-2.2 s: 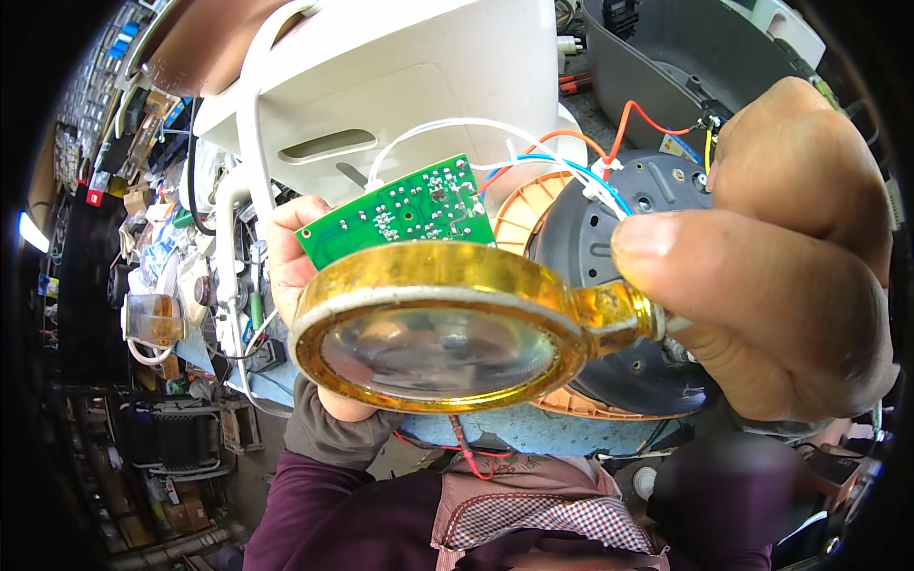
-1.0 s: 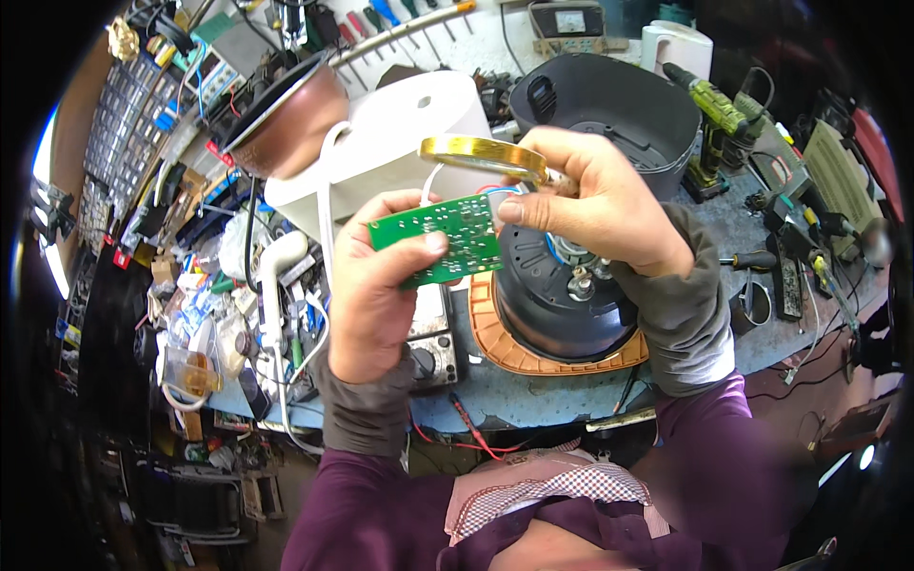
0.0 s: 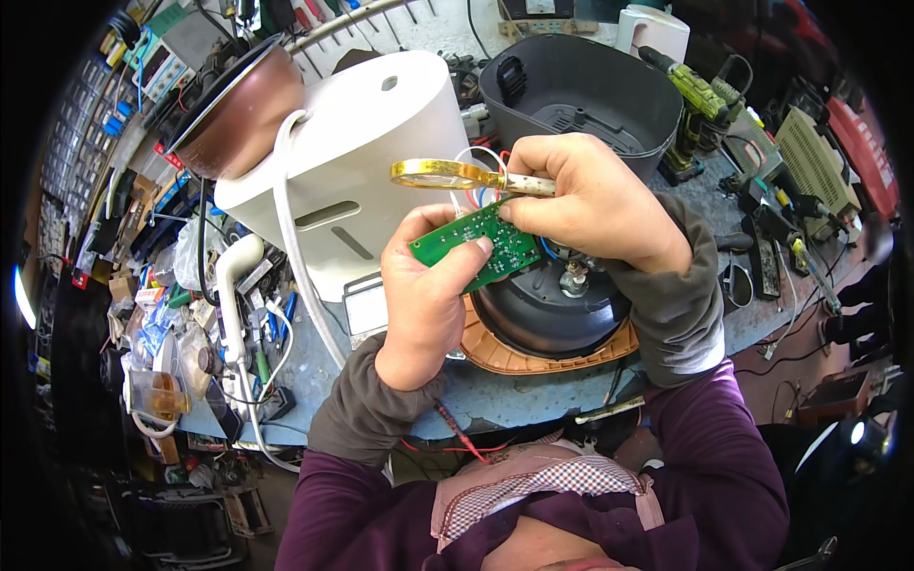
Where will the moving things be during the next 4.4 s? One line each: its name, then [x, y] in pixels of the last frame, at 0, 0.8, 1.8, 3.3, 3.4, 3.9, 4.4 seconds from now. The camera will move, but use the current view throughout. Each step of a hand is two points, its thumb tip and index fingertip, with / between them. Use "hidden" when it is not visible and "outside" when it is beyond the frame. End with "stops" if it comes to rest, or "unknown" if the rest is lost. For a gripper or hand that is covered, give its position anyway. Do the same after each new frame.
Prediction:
gold-rimmed magnifying glass: [446, 174] [419, 186] [421, 194] [493, 301] [496, 300] [498, 295] [500, 189]
green circuit board: [476, 248] [443, 248] [439, 249] [476, 250] [476, 251] [477, 250] [488, 253]
left hand: [481, 242]/[468, 212] [430, 236]/[421, 201] [430, 226]/[414, 188] [482, 256]/[459, 218] [480, 255]/[457, 219] [478, 257]/[457, 218] [486, 260]/[470, 214]
right hand: [509, 212]/[519, 201] [495, 215]/[500, 196] [482, 218]/[481, 195] [596, 269]/[587, 215] [596, 271]/[589, 217] [595, 270]/[592, 216] [592, 219]/[605, 160]

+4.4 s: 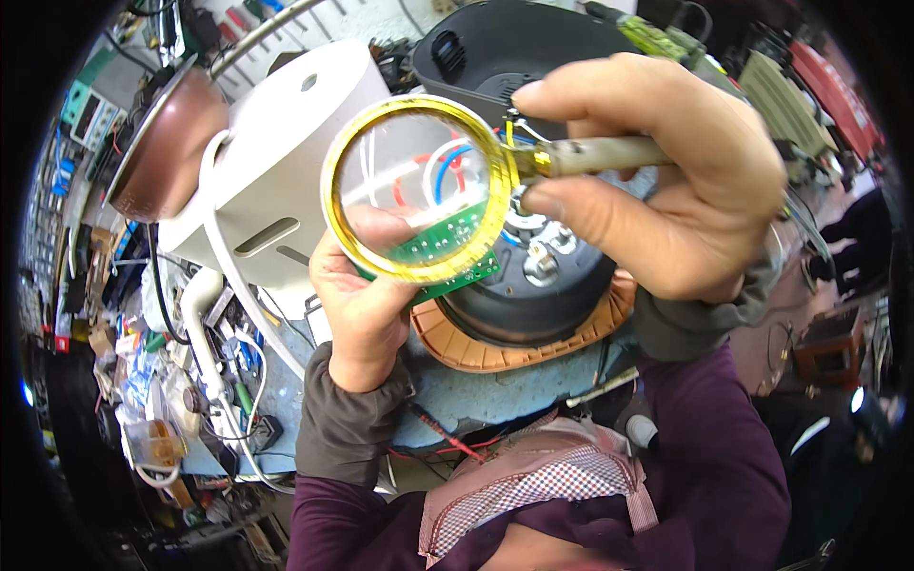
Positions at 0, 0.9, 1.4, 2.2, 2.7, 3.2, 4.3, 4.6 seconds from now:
gold-rimmed magnifying glass: [420, 190] [476, 439] [470, 421] [480, 416] [483, 407] [490, 392] [498, 398] [498, 392]
green circuit board: [436, 254] [460, 273] [459, 274] [459, 276] [462, 276] [463, 279] [461, 285] [457, 287]
left hand: [434, 263]/[408, 214] [454, 273]/[428, 224] [452, 276]/[425, 225] [454, 278]/[423, 232] [458, 276]/[429, 235] [456, 279]/[427, 235] [456, 291]/[420, 248] [451, 294]/[413, 253]
right hand: [542, 204]/[546, 131] [605, 413]/[641, 390] [573, 406]/[639, 386] [622, 411]/[647, 381] [624, 409]/[652, 377] [616, 408]/[659, 378] [626, 407]/[661, 385] [631, 406]/[661, 384]

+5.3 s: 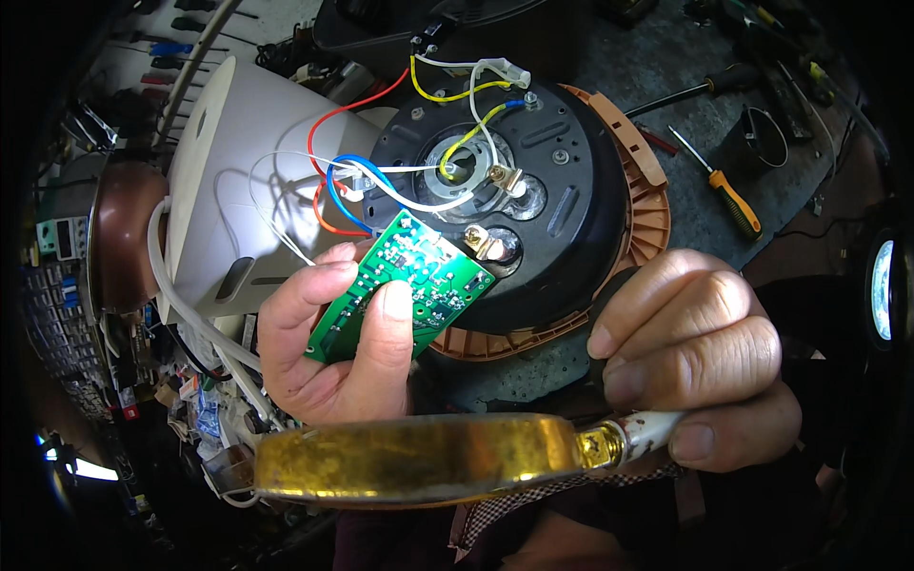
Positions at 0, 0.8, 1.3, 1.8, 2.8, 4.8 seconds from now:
gold-rimmed magnifying glass: [418, 460] [426, 465] [420, 430] [423, 472] [412, 202] [668, 191]
green circuit board: [401, 293] [403, 295] [385, 302] [383, 304] [364, 307] hidden
left hand: [398, 298]/[333, 271] [398, 301]/[333, 270] [368, 307]/[339, 269] [375, 294]/[340, 270] [349, 283]/[333, 275] [295, 481]/[282, 471]
right hand: [633, 469]/[678, 455] [641, 467]/[686, 453] [651, 448]/[691, 429] [623, 460]/[684, 430] [553, 271]/[628, 261] [631, 369]/[629, 362]

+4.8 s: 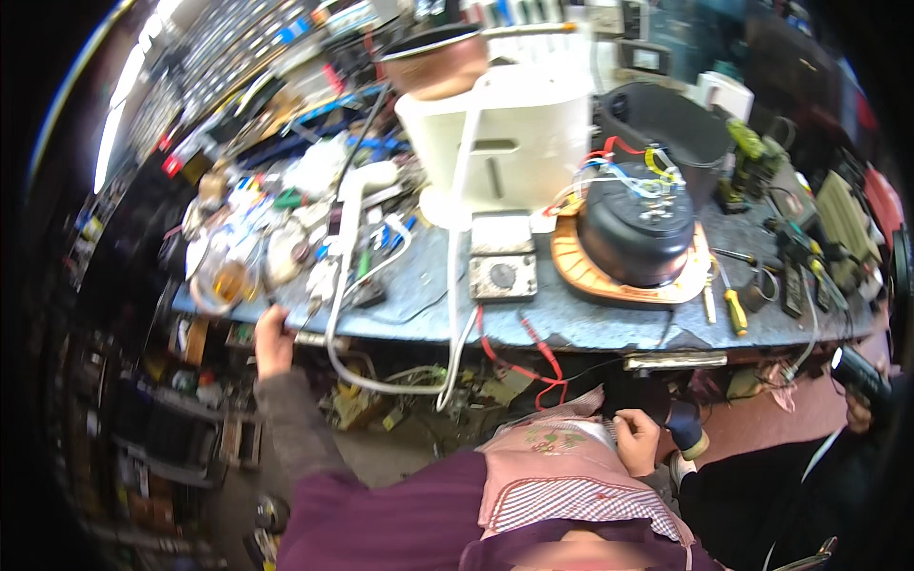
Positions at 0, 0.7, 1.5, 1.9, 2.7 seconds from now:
black smartphone: [280, 317] [627, 221] [693, 211] hidden hidden
left hand: [282, 319]/[278, 303] [653, 274]/[635, 183] [707, 199]/[691, 150] [665, 65]/[728, 102] [689, 60]/[758, 116]
right hand: [617, 419]/[618, 414] [673, 217]/[643, 184] [743, 179]/[701, 150] [747, 151]/[735, 115] [780, 158]/[762, 110]

